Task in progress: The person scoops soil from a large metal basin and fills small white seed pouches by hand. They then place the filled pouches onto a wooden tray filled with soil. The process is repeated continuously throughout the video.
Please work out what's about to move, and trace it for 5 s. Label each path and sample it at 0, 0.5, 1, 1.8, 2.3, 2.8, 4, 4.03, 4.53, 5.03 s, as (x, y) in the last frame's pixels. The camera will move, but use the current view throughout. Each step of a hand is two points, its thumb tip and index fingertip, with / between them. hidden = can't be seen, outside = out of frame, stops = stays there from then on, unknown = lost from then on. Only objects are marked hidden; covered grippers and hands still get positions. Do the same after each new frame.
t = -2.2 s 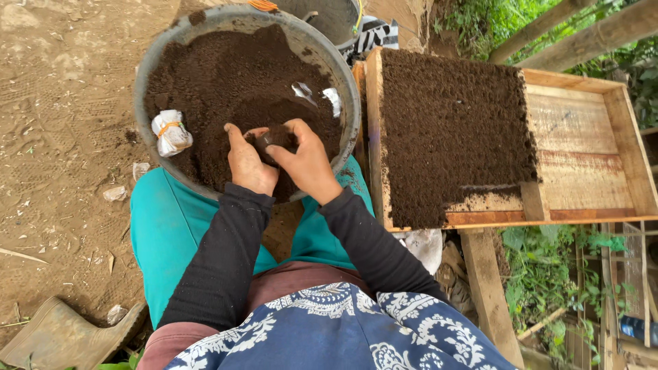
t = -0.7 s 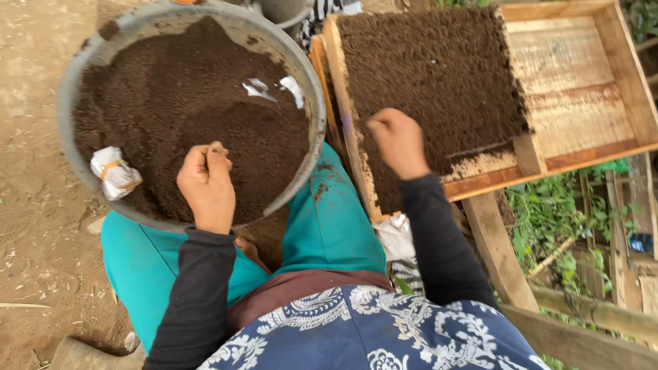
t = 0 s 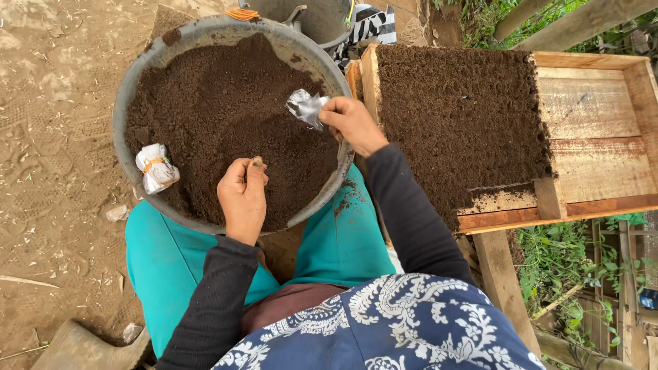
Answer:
small clear plastic pouch: (311, 110) (312, 183) (283, 182) (238, 169) (278, 183) (264, 168) (263, 172) (262, 170) (294, 165) (505, 223)
left hand: (252, 161)/(264, 171) (303, 187)/(308, 190) (272, 174)/(281, 183) (213, 160)/(228, 154) (260, 176)/(270, 180) (265, 169)/(277, 169) (231, 159)/(250, 158) (229, 158)/(250, 157) (231, 146)/(267, 153) (280, 157)/(279, 165)
right hand: (320, 115)/(321, 117) (323, 158)/(317, 156) (294, 182)/(289, 175) (249, 158)/(242, 146) (269, 126)/(272, 96) (294, 175)/(278, 174) (261, 130)/(270, 112) (261, 132)/(269, 115) (299, 171)/(309, 152) (497, 222)/(504, 224)

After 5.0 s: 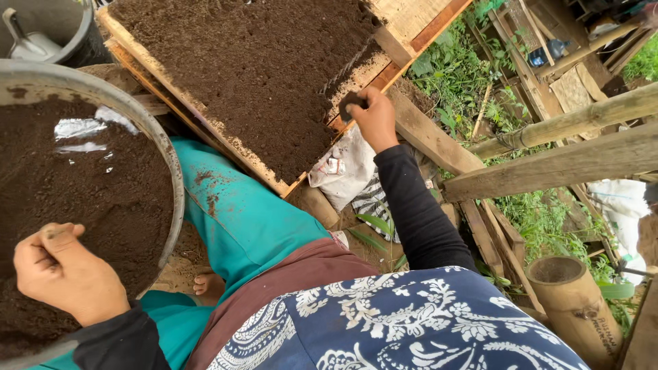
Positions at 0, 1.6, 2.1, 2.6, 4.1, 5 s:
small clear plastic pouch: (79, 132) (59, 157) (99, 225) (97, 241) outside (98, 229)
right hand: (350, 107)/(356, 105) (70, 167)/(82, 161) (96, 233)/(92, 228) (96, 210)/(101, 213) (76, 250)/(52, 246) (40, 215)/(49, 180)

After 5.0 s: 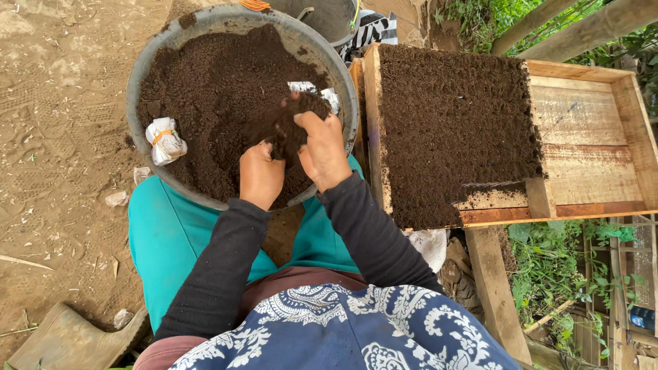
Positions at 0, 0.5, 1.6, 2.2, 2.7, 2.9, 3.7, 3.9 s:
small clear plastic pouch: (277, 150) (288, 159) (267, 155) (253, 147) (253, 151) (262, 153) (509, 195) (483, 212)
left hand: (274, 159)/(273, 149) (279, 149)/(283, 144) (235, 134)/(261, 140) (230, 121)/(253, 124) (225, 121)/(245, 140) (228, 124)/(249, 131) (265, 130)/(261, 140) (273, 130)/(262, 140)
right hand: (294, 120)/(304, 106) (295, 166)/(289, 161) (285, 105)/(301, 88) (280, 141)/(261, 117) (271, 131)/(273, 115) (265, 113)/(272, 95) (502, 195)/(510, 195) (485, 217)/(486, 216)

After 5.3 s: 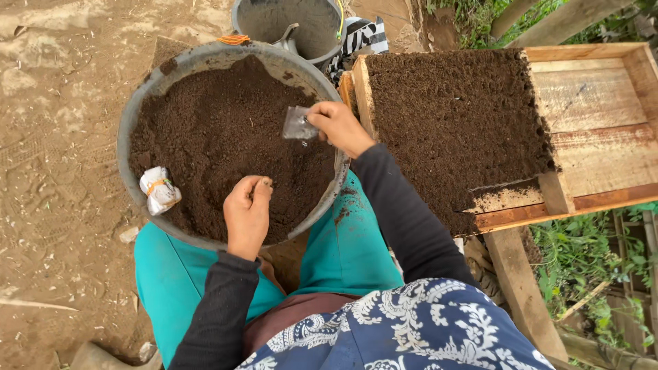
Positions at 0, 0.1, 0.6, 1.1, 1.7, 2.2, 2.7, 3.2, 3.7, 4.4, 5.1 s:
small clear plastic pouch: (299, 123) (304, 139) (279, 184) (285, 191) (235, 183) (254, 179) (269, 176) (249, 182) (246, 190) (258, 177) (501, 218)
left hand: (260, 181)/(268, 179) (274, 181)/(276, 171) (275, 186)/(283, 194) (273, 191)/(264, 179) (209, 175)/(219, 166) (263, 187)/(268, 183) (269, 184)/(281, 173) (221, 167)/(244, 175) (213, 170)/(240, 181) (215, 171)/(252, 166) (258, 169)/(260, 178)
right hand: (311, 115)/(306, 118) (316, 129)/(310, 134) (305, 173)/(303, 162) (285, 188)/(278, 186) (245, 187)/(247, 164) (267, 133)/(269, 115) (300, 185)/(281, 179) (283, 196)/(281, 177) (259, 160)/(265, 138) (254, 187)/(262, 167) (505, 220)/(510, 218)

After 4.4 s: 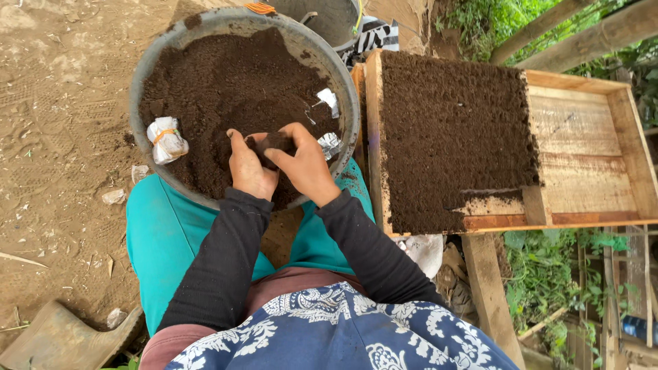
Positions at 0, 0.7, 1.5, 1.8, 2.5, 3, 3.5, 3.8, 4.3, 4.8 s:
small clear plastic pouch: (271, 147) (493, 223) hidden hidden hidden hidden hidden hidden hidden hidden
small clear plastic pouch: (329, 145) (329, 145) (329, 145) (310, 159) (281, 159) (277, 158) (253, 135) (242, 139) (284, 157) (278, 152)
left hand: (233, 132)/(269, 134) (275, 137)/(274, 147) (260, 143)/(267, 150) (235, 153)/(244, 157) (272, 164)/(280, 167) (267, 158)/(277, 159) (228, 125)/(233, 121) (217, 127)/(233, 121) (277, 163)/(280, 153) (281, 155)/(285, 145)
right hand: (271, 152)/(281, 135) (493, 224)/(498, 222) (386, 154)/(386, 152) (314, 143)/(315, 143) (298, 148)/(296, 133) (283, 170)/(285, 151) (234, 177)/(233, 159) (261, 153)/(262, 138) (288, 106)/(295, 89) (308, 161)/(294, 157)

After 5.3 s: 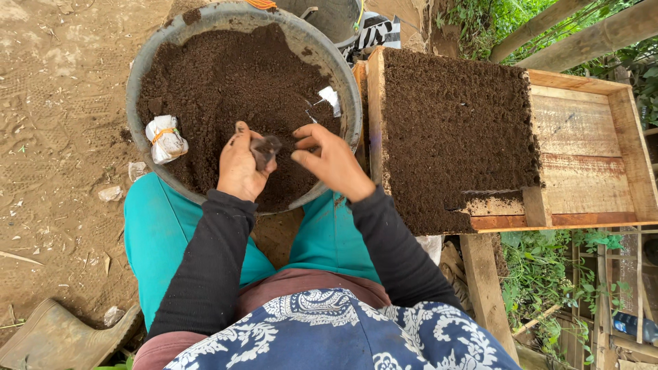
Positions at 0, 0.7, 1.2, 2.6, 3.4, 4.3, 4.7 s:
small clear plastic pouch: (264, 151) (265, 156) (261, 153) (445, 158) (468, 195) hidden hidden
left hand: (239, 126)/(262, 141) (230, 136)/(258, 142) (236, 128)/(251, 140) (262, 143)/(275, 134) (278, 135)/(284, 135) (256, 131)/(258, 131) (288, 152)/(290, 150)
right hand: (294, 158)/(294, 137) (276, 105)/(298, 88) (278, 155)/(258, 143) (437, 160)/(448, 156) (472, 181)/(474, 183) (300, 141)/(296, 131) (299, 152)/(299, 147)

